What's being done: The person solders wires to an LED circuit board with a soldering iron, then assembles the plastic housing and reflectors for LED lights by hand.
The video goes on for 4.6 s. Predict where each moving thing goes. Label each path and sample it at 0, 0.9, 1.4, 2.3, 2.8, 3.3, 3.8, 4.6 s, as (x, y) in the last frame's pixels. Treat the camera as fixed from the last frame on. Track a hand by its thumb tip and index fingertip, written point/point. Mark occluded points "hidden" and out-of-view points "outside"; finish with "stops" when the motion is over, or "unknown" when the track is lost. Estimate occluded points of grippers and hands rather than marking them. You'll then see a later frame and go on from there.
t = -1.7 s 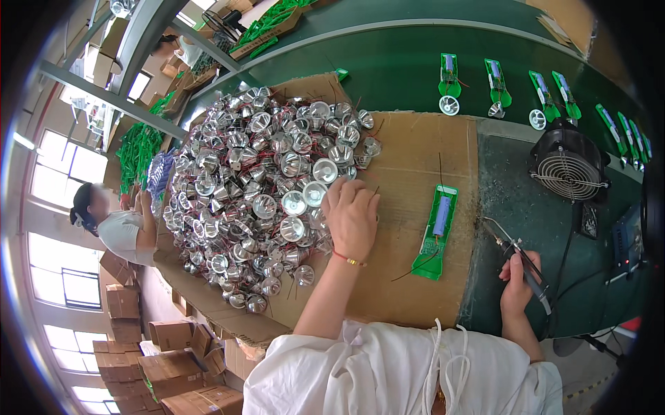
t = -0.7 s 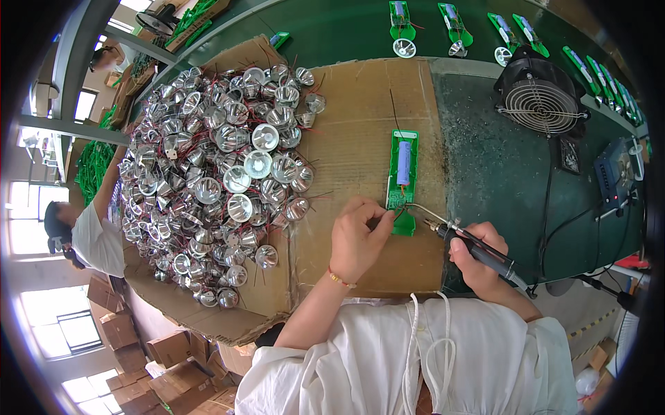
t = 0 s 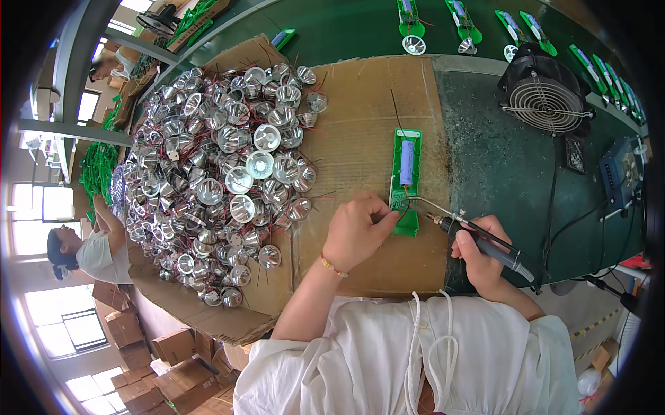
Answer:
soldering iron: (483, 243) (489, 229) (488, 223) (514, 224) (512, 226) (510, 226) (507, 226) (505, 240)
green housing with battery and circuit board: (405, 182) (405, 182) (405, 182) (405, 182) (405, 182) (405, 182) (404, 179) (411, 12)
silver reflector with wires: (375, 230) (374, 241) (377, 240) (372, 243) (375, 239) (377, 237) (383, 252) (399, 42)
left hand: (394, 215)/(385, 220) (402, 212)/(397, 214) (401, 205)/(397, 208) (392, 214)/(384, 217) (390, 215)/(382, 219) (391, 214)/(380, 218) (384, 226)/(374, 227) (334, 12)/outside
right hand: (459, 232)/(466, 227) (474, 220)/(476, 220) (475, 216)/(475, 215) (504, 210)/(504, 206) (500, 208)/(498, 206) (494, 209)/(496, 208) (492, 212)/(494, 209) (483, 226)/(489, 225)

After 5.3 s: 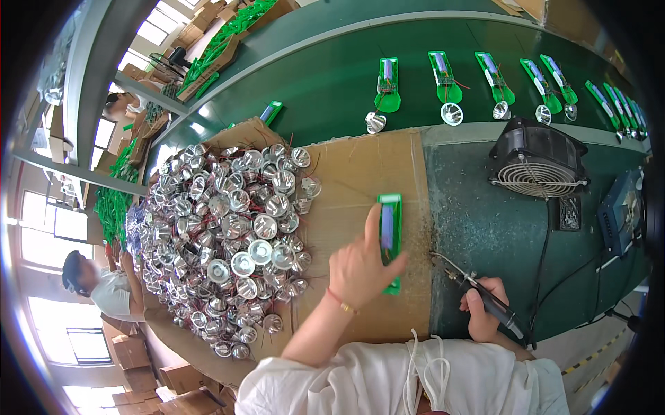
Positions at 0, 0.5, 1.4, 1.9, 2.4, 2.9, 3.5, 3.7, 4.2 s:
soldering iron: (488, 301) (492, 298) (471, 321) (469, 320) (475, 318) (476, 319) (467, 314) stops
green housing with battery and circuit board: (391, 242) (395, 257) stops
left hand: (403, 256)/(372, 206) (307, 180)/(306, 174) (376, 283)/(376, 284) (391, 285)/(386, 284) (390, 284)/(386, 283) (388, 291)/(385, 286) (389, 282)/(384, 286) stops
right hand: (470, 289)/(475, 285) (473, 282)/(476, 280) (444, 314)/(451, 302) (441, 312)/(452, 305) (453, 307)/(462, 301) (454, 309)/(462, 301) (439, 304)/(448, 299) stops

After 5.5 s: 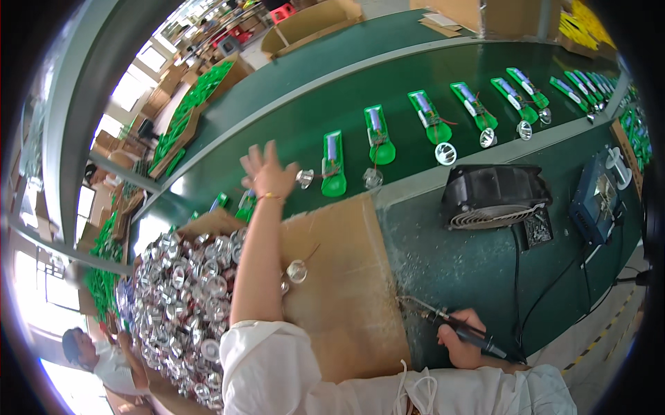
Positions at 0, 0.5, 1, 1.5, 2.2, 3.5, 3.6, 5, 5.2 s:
soldering iron: (468, 331) (468, 332) (468, 322) (474, 323) (451, 365) (439, 363) (438, 363) (464, 315) (469, 312)
green housing with battery and circuit board: (248, 202) (285, 194) (366, 320) stops
silver reflector with wires: (296, 271) (296, 271) (296, 271) (309, 303) (339, 367) (337, 370) (337, 370) (304, 222) (304, 222)
left hand: (295, 164)/(271, 141) (295, 188)/(275, 158) (306, 274)/(287, 255) (294, 277)/(297, 279) (354, 351)/(352, 352) (356, 349)/(352, 352) (356, 349)/(352, 352) (330, 271)/(310, 250) (344, 323)/(327, 307)
right hand: (440, 327)/(449, 320) (442, 326)/(449, 319) (447, 314)/(452, 310) (454, 313)/(458, 309) (420, 362)/(430, 354) (414, 359)/(421, 352) (415, 358)/(422, 351) (443, 310)/(450, 304) (455, 308)/(461, 303)

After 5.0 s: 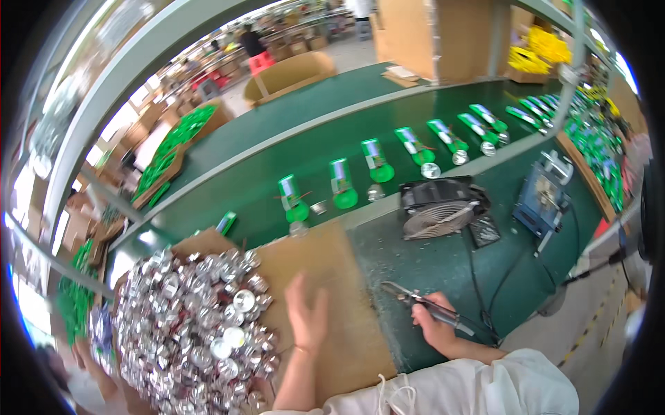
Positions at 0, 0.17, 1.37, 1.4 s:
soldering iron: (434, 309) (437, 305) (497, 280) (503, 281)
left hand: (314, 281)/(296, 264) (328, 327)/(312, 313) (321, 330)/(317, 324) (320, 331)/(317, 324)
right hand: (414, 306)/(420, 302) (425, 303)/(429, 300) (484, 270)/(486, 269) (492, 269)/(494, 268)

